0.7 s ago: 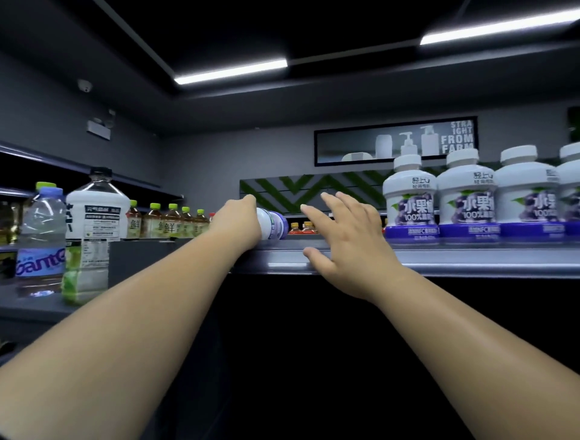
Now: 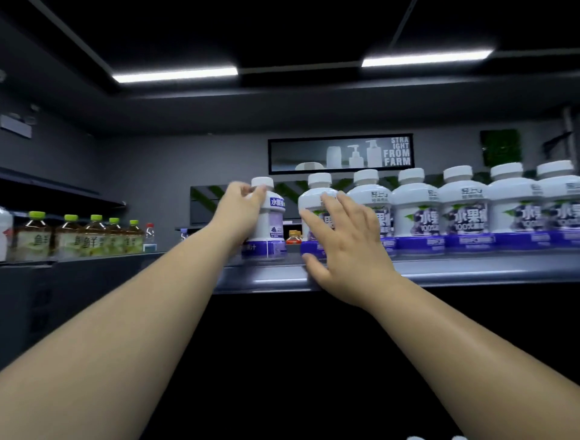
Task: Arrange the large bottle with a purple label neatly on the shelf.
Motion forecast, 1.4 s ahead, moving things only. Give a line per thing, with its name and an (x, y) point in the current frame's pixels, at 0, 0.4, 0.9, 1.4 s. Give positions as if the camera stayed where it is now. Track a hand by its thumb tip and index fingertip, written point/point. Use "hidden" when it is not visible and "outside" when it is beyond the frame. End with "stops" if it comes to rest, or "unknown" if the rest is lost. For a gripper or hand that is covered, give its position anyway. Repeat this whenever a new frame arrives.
left hand: (262, 183)/(255, 187) (294, 232)/(259, 197) (299, 232)/(259, 203) (298, 234)/(269, 182)
right hand: (308, 259)/(308, 216) (309, 258)/(313, 207) (309, 256)/(316, 202) (316, 254)/(320, 204)

